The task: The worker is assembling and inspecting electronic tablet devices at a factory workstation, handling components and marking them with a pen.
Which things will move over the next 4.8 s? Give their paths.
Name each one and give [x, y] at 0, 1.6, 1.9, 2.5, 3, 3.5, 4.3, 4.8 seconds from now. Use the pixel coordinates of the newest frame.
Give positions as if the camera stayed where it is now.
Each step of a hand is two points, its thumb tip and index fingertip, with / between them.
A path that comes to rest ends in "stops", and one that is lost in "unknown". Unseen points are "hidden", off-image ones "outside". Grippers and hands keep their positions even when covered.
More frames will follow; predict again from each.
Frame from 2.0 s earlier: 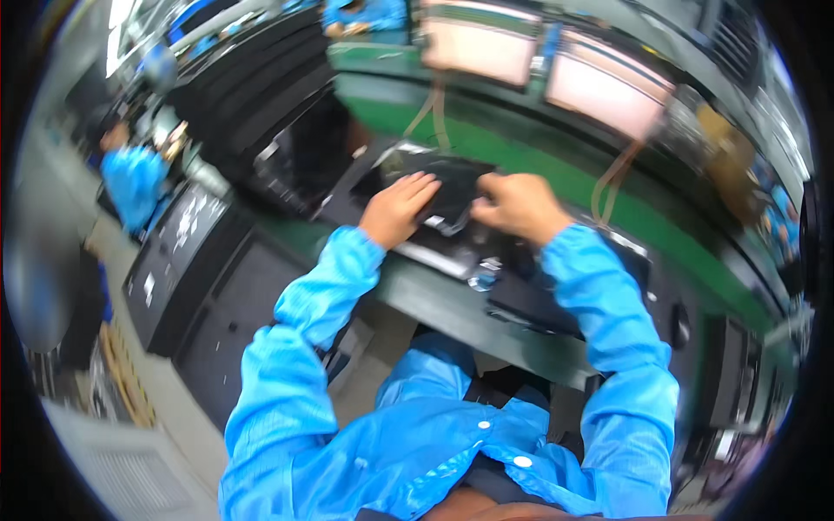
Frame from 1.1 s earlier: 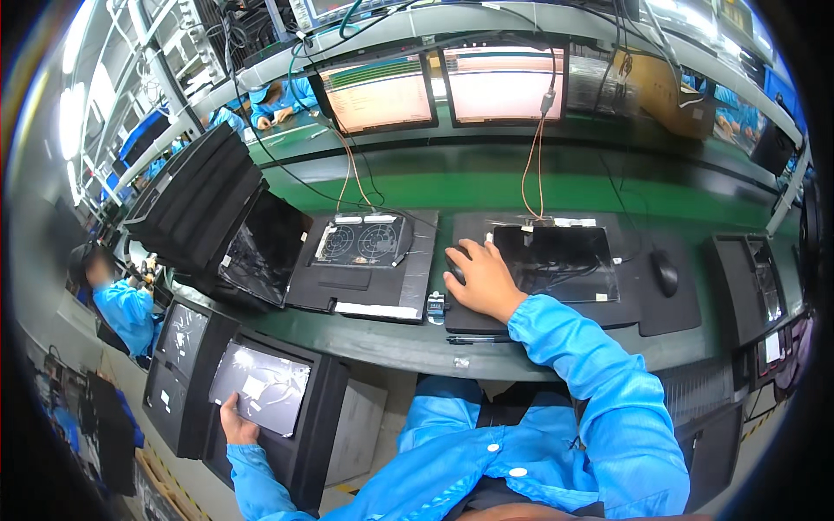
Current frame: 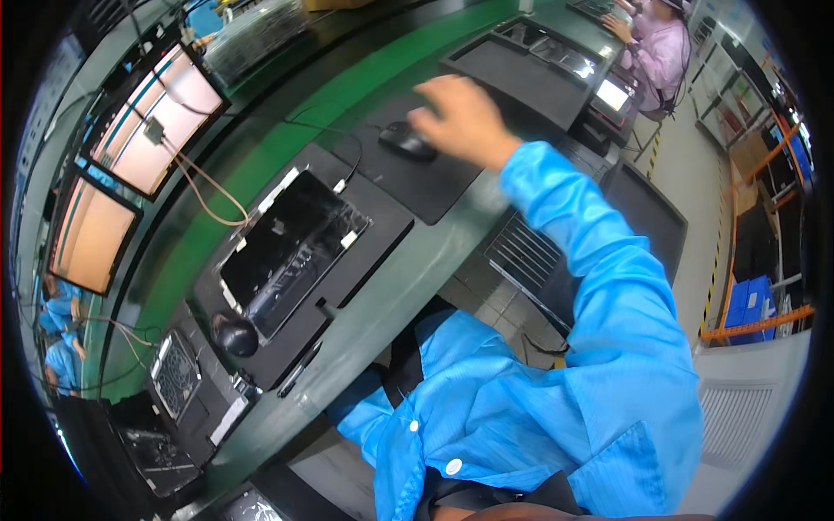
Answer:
tablet with glossy black screen: [554, 49] [438, 12] [256, 418] [224, 453] [295, 455] [301, 454] [276, 461] [185, 397]
black plug-in cable: hidden hidden hidden [219, 351] [257, 407] [258, 405] [194, 366] [194, 366]
left hand: outside [236, 382]/[277, 349] [242, 439]/[249, 426] [225, 479]/[223, 472] [299, 488]/[293, 477] [305, 489]/[296, 476] [276, 491]/[267, 476] [186, 431]/[157, 433]
right hand: [421, 113]/[421, 88] [513, 23]/[496, 8] [210, 362]/[180, 363] [215, 370]/[207, 367] [243, 410]/[227, 434] [245, 417]/[235, 432] [227, 425]/[199, 403] [202, 377]/[199, 372]

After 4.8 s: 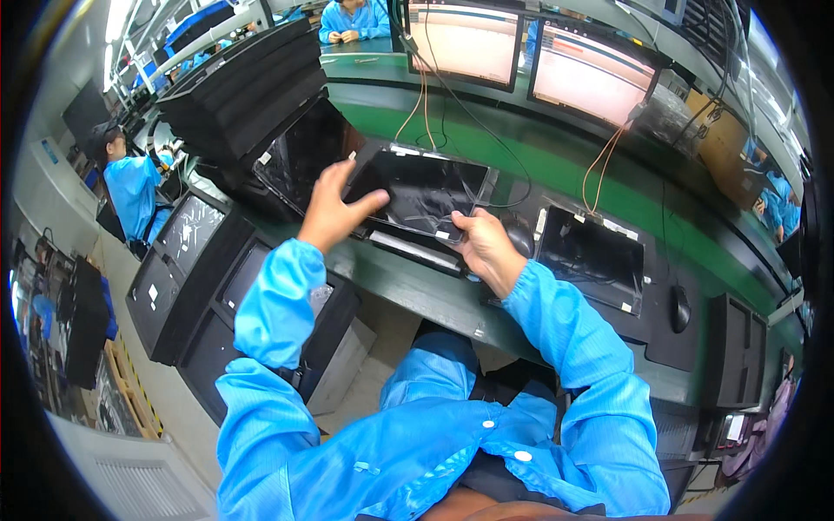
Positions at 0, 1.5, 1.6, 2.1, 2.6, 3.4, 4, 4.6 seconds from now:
left hand: [381, 199]/[352, 161] [383, 228]/[367, 172] [385, 228]/[363, 171] [537, 331]/[513, 342] [542, 345]/[516, 350] [552, 349]/[540, 350] [542, 353]/[521, 355] [581, 340]/[580, 332]
right hand: [453, 211]/[452, 205] [520, 319]/[522, 312] [522, 318]/[524, 311] [543, 342]/[550, 340] [565, 333]/[568, 334] [593, 320]/[591, 324] [567, 338]/[573, 344] [648, 293]/[654, 274]

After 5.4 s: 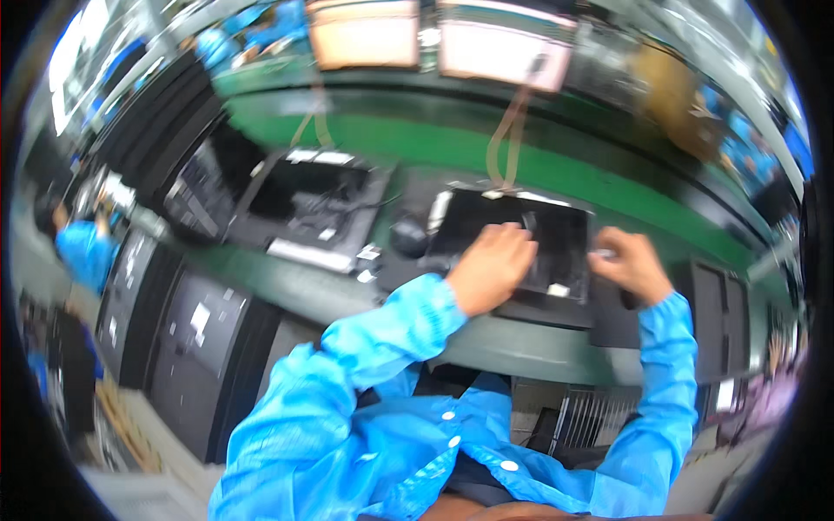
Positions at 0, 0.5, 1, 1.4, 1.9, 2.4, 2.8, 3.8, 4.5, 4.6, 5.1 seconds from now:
tablet with grey film-covered back: [511, 245] [171, 326] [187, 387] [176, 363] [178, 368] [181, 375] [184, 384] stops
tablet with glossy black screen: hidden hidden hidden hidden [579, 505] [598, 509] [619, 449] [467, 380] [468, 382] [467, 383] [523, 308]
black cable with white-taped plug: [602, 254] [606, 286] [606, 286] [606, 286] [606, 286] [606, 286] [606, 286] [558, 327] [545, 331] [543, 330] [602, 261]
left hand: [519, 278]/[532, 244] [140, 348]/[144, 333] [165, 400]/[164, 392] [164, 366]/[152, 366] [340, 351]/[386, 359] [491, 380]/[501, 382] [486, 447]/[527, 411] [411, 387]/[431, 369] [417, 386]/[431, 374] [416, 386]/[429, 376] [437, 316]/[442, 296]
right hand: [597, 261]/[601, 244] [641, 269]/[648, 253] [625, 277]/[635, 259] [640, 288]/[657, 270] [639, 473]/[643, 482] [617, 504]/[623, 501] [646, 459]/[668, 426] [561, 329]/[555, 315] [542, 333]/[536, 326] [539, 334]/[533, 328] [591, 274]/[574, 278]

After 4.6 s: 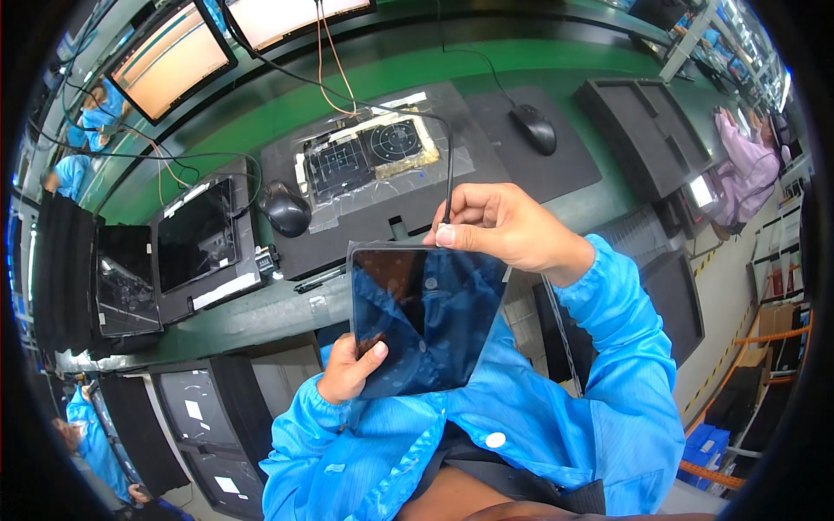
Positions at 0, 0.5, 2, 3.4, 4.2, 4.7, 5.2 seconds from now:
tablet with glossy black screen: [425, 317] [418, 217] [378, 161] stops
black pen: [318, 281] [318, 281] [318, 281] [331, 284] [245, 483] [210, 404] [214, 334]
black cable with white-taped plug: [446, 228] [471, 125] [463, 128] stops
left hand: [380, 350]/[388, 332] [348, 277]/[344, 256] [350, 225]/[320, 178] [237, 486]/[225, 484] [245, 492]/[240, 490] [247, 495]/[244, 492] [247, 500]/[240, 497]
right hand: [438, 235]/[434, 233] [466, 143]/[455, 157] [456, 183]/[452, 151] [361, 266]/[354, 261] [250, 494]/[250, 491] [207, 418]/[212, 415] [198, 342]/[192, 331]

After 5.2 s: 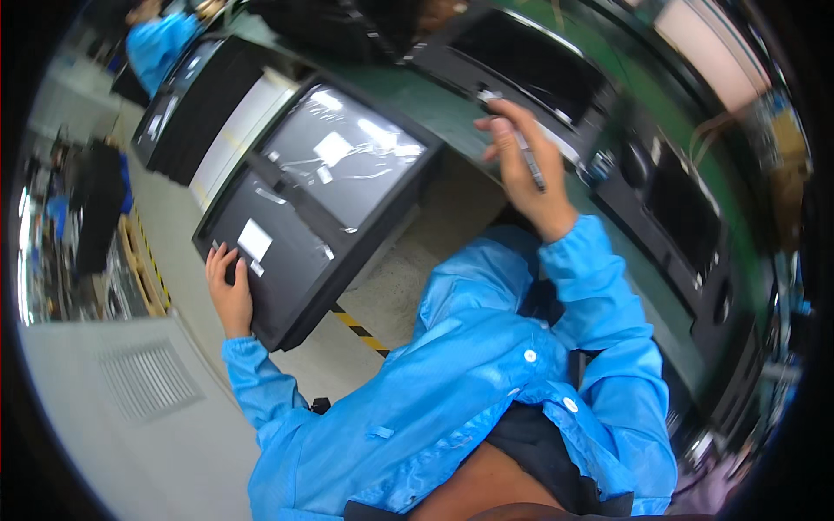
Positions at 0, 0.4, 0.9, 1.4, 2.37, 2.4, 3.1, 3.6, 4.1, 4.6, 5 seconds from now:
tablet with grey film-covered back: [341, 151] [341, 151] [341, 151] [341, 151] [271, 108] [276, 102] [256, 83] stops
tablet with grey film-covered back: [265, 247] [265, 247] [265, 247] [265, 247] [211, 182] [214, 175] [200, 159] stops
black pen: [517, 143] [606, 181] [593, 181] [609, 181] [615, 195] [619, 197] [613, 191] [595, 186] [644, 358] [645, 456] [636, 373]
stack of black foam trays: [306, 202] [306, 202] [306, 202] [309, 198] [251, 149] [253, 141] [238, 127] stops
black foam tray: [668, 472] [668, 472] [668, 472] [668, 472] [668, 472] [668, 472] [668, 472] [668, 472] [668, 472] [644, 481] [766, 249]
black computer mouse: [635, 163] [654, 163] [643, 157] [645, 150] hidden hidden [639, 151] [643, 160] stops
left hand: [240, 263]/[235, 254] [230, 251]/[221, 239] [234, 254]/[223, 244] [313, 253]/[375, 240] [247, 175]/[282, 171] [244, 171]/[280, 167] [226, 141]/[256, 135] [350, 133]/[369, 126] [532, 155]/[556, 167] [630, 279]/[640, 271] [567, 364]/[615, 288]
right hand: [495, 126]/[489, 111] [607, 187]/[618, 161] [596, 187]/[605, 158] [601, 189]/[612, 156] [603, 193]/[612, 155] [606, 194]/[615, 156] [598, 197]/[613, 157] [595, 195]/[605, 164] [667, 296]/[695, 294] [645, 443]/[652, 454] [637, 361]/[641, 377]

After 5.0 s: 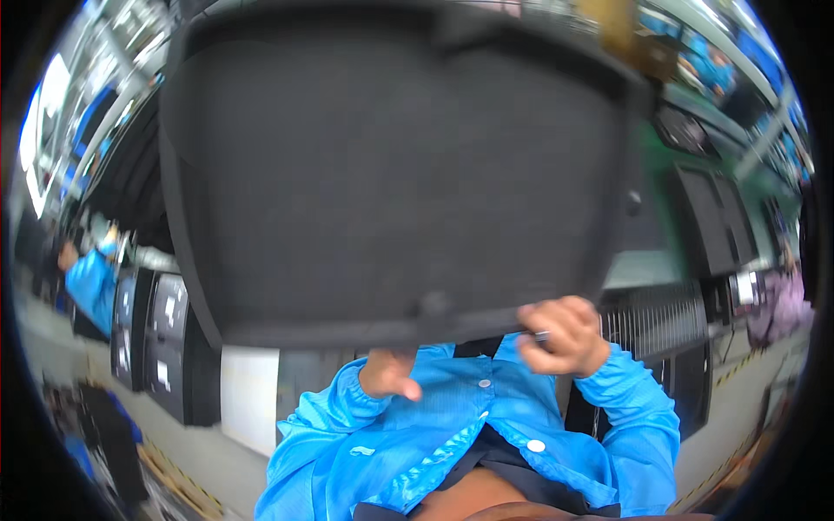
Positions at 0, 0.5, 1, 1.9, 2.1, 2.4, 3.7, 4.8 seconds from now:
tablet with glossy black screen: [314, 178] [314, 178] [314, 178] [314, 178] [314, 178] [314, 178] [316, 176] [650, 406]
black pen: [538, 337] [654, 215] [720, 263] [643, 310] [577, 268] [429, 271] [393, 259] [393, 259]
black foam tray: [397, 182] [254, 369] [238, 355] [238, 355] [238, 355] [238, 355] [238, 355] hidden
black foam tray with divider: [714, 219] [714, 219] [716, 213] [633, 117] [323, 144] [110, 148] hidden hidden
left hand: [414, 381]/[422, 301] [300, 412]/[300, 389] [295, 371]/[313, 360] [338, 327]/[336, 180] [294, 300]/[232, 249] [93, 215]/[87, 214] [297, 209]/[317, 211] [520, 294]/[530, 285]
right hand: [525, 328]/[523, 342] [650, 192]/[665, 174] [714, 248]/[731, 246] [638, 296]/[651, 288] [559, 261]/[554, 263] [419, 275]/[395, 266] [370, 175]/[373, 165] [678, 401]/[672, 420]

